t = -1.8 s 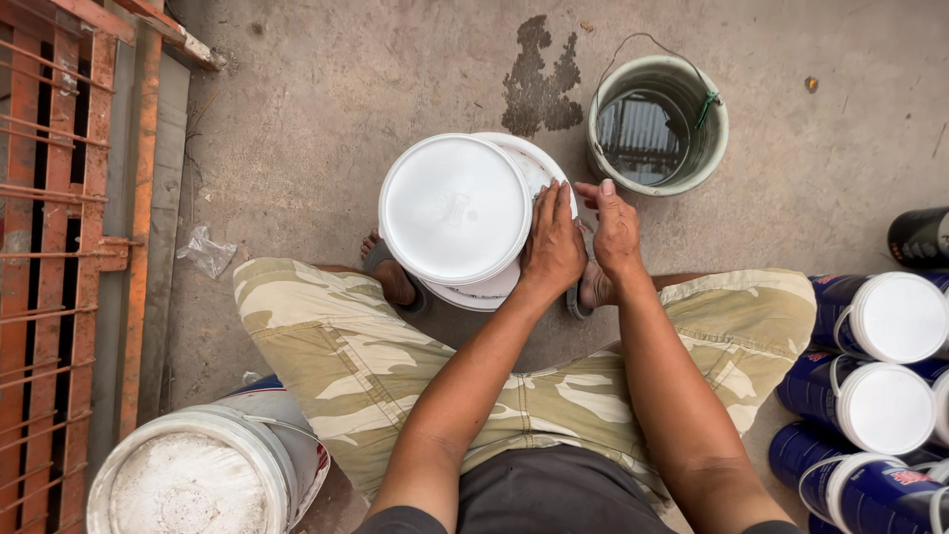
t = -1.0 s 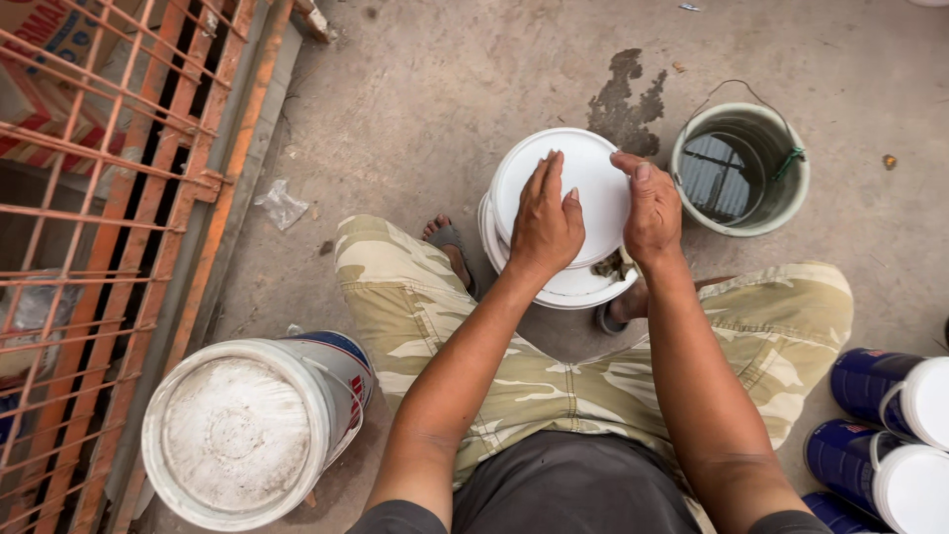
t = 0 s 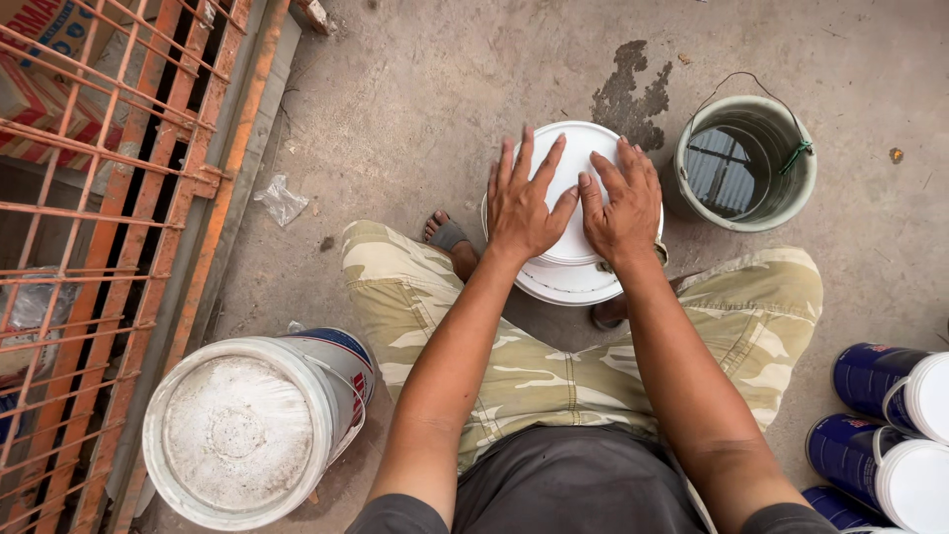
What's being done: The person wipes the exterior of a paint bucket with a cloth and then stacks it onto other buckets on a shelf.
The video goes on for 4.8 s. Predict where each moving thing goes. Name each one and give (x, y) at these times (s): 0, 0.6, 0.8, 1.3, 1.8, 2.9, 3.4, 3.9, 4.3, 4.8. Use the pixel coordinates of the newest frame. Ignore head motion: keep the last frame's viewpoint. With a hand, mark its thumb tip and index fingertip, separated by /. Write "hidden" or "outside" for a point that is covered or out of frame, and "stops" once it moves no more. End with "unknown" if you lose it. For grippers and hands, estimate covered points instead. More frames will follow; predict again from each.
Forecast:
left hand: (578, 202)/(564, 146) (580, 199)/(558, 151) (578, 174)/(563, 130) (599, 215)/(541, 162) (583, 182)/(554, 132) (590, 212)/(514, 176) (582, 205)/(546, 152) (575, 216)/(525, 176) (556, 192)/(517, 178) (507, 193)/(532, 193)
right hand: (585, 185)/(595, 166) (596, 196)/(603, 174) (589, 211)/(611, 182) (595, 184)/(607, 143) (600, 198)/(632, 165) (587, 190)/(584, 149) (616, 214)/(636, 178) (638, 207)/(648, 191) (670, 202)/(647, 190) (717, 190)/(642, 210)

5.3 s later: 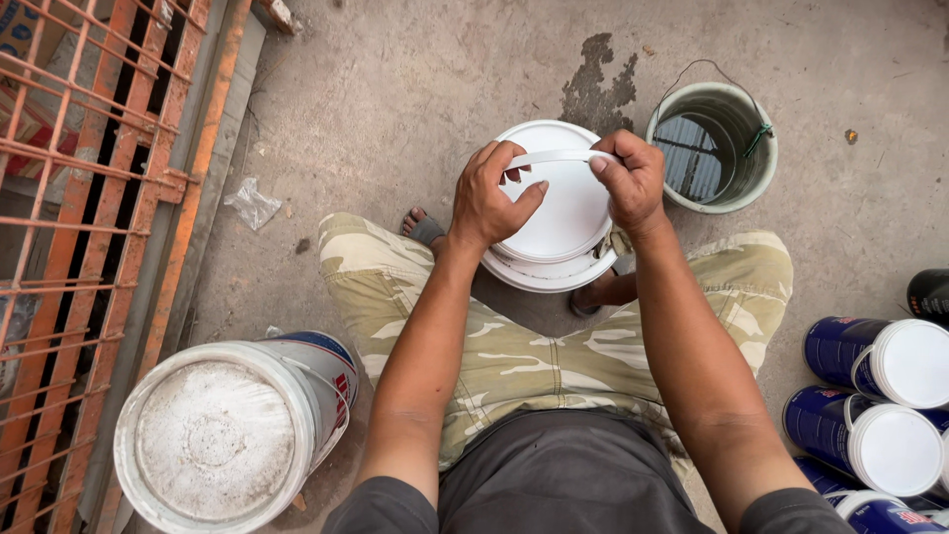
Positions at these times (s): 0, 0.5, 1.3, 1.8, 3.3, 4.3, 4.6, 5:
blue Permaproof paint bucket with white lid: (550, 196) (553, 200) (551, 199) (551, 199) outside outside outside outside
left hand: (547, 196)/(525, 180) (546, 161)/(544, 170) (538, 161)/(541, 172) (539, 154)/(538, 172) unknown
right hand: (594, 165)/(595, 169) (587, 165)/(594, 167) (586, 163)/(593, 169) (587, 168)/(592, 174) outside outside outside outside

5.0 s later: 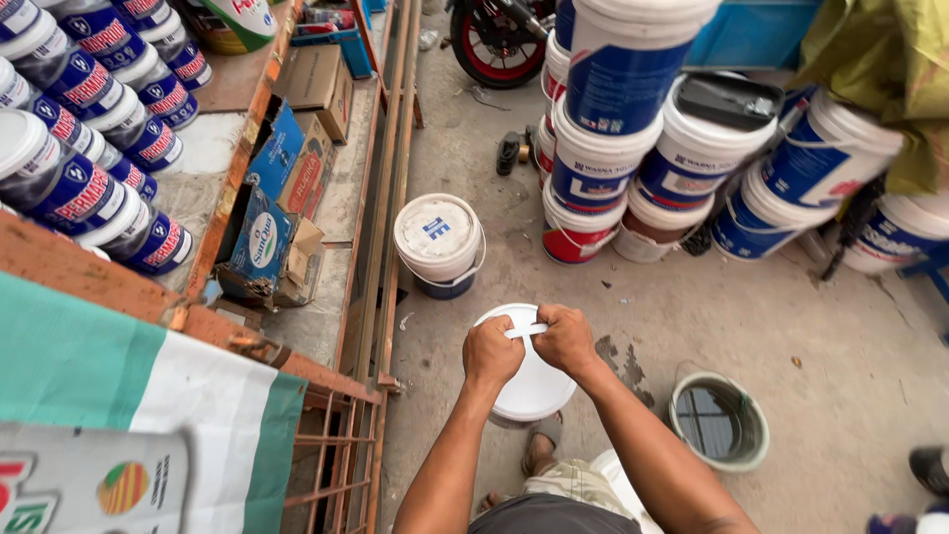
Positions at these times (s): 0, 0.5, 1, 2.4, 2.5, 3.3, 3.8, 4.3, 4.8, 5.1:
blue Permaproof paint bucket with white lid: (526, 369) (523, 251) (485, 170) (469, 187) (468, 186) (444, 153) (398, 138) (371, 135) (348, 136) (304, 102)
left hand: (509, 339)/(510, 351) (505, 233)/(509, 242) (467, 150)/(470, 157) (457, 179)/(460, 182) (457, 179)/(460, 182) (430, 147)/(433, 150) (382, 131)/(387, 134) (352, 125)/(356, 129) (322, 126)/(328, 129) (288, 85)/(292, 89)
right hand: (539, 336)/(546, 341) (528, 239)/(535, 238) (493, 164)/(496, 162) (446, 186)/(446, 183) (446, 186)/(446, 182) (425, 154)/(427, 152) (384, 136)/(386, 130) (353, 132)/(356, 127) (328, 136)/(329, 130) (296, 108)/(289, 107)

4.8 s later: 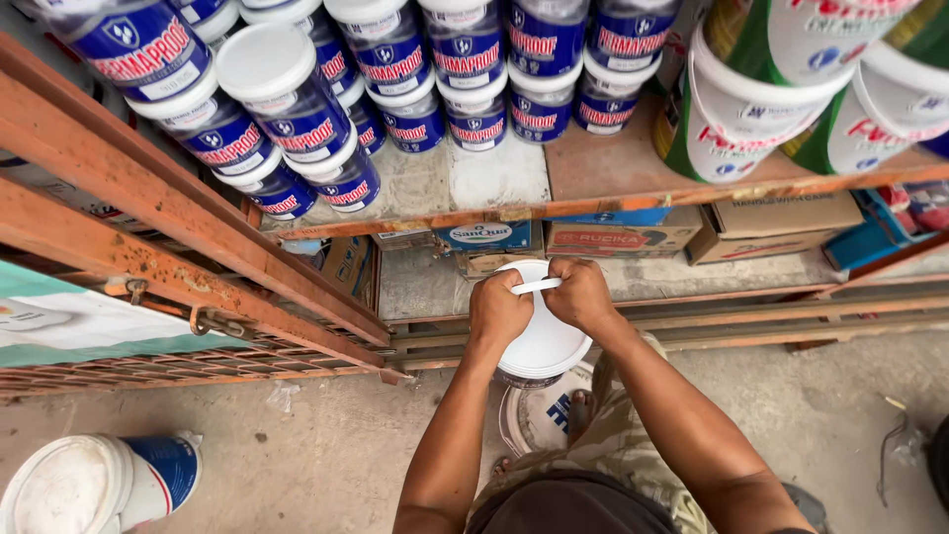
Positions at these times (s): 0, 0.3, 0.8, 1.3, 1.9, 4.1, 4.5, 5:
blue Permaproof paint bucket with white lid: (538, 326) (545, 268) (554, 165) outside hidden hidden hidden hidden
left hand: (523, 297)/(522, 306) (534, 251)/(532, 257) (541, 113)/(532, 121) outside unknown
right hand: (551, 294)/(556, 294) (560, 251)/(557, 243) (568, 139)/(578, 127) outside unknown

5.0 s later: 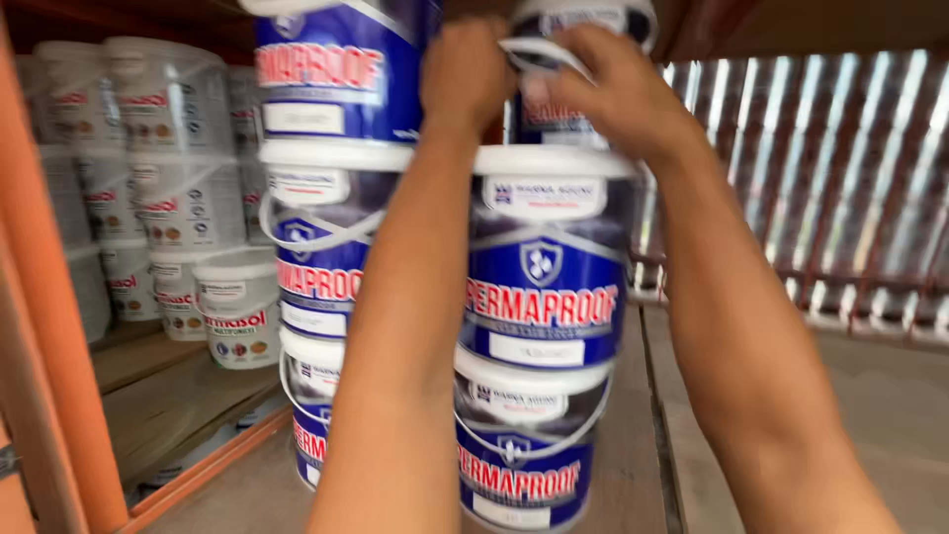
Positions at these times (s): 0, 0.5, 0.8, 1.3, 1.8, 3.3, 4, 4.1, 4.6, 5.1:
blue Permaproof paint bucket with white lid: (543, 264) (527, 277) (531, 269) (529, 269) (542, 301) (540, 274) (524, 292) (524, 292) hidden hidden
left hand: (497, 78)/(506, 75) (512, 103)/(509, 91) (532, 90)/(517, 81) (542, 98)/(528, 90) (526, 212)/(530, 186) (524, 310)/(517, 274) outside/(524, 531) outside outside outside
right hand: (535, 115)/(554, 78) (519, 146)/(541, 67) (543, 84)/(563, 56) (543, 85)/(549, 76) (547, 225)/(534, 174) (535, 294)/(558, 234) (542, 527)/(546, 478) outside/(544, 502) outside outside

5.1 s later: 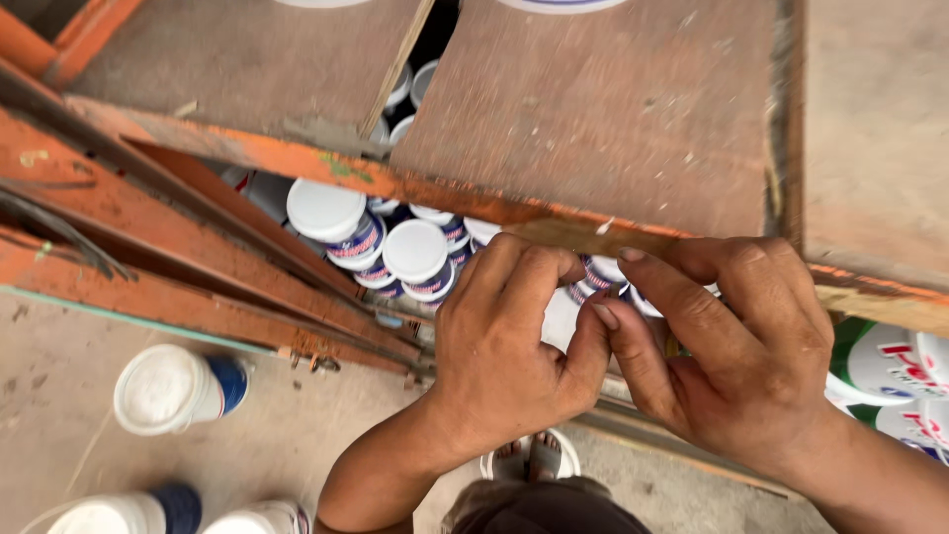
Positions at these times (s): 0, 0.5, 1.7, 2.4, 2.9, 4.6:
left hand: (584, 311)/(576, 286) (513, 358)/(499, 341) (324, 521)/(317, 528) (206, 517)/(205, 524) (106, 483)/(108, 487) outside
right hand: (612, 312)/(629, 266) (527, 347)/(531, 324) (313, 521)/(308, 516) (194, 522)/(193, 523) (88, 495)/(82, 494) outside

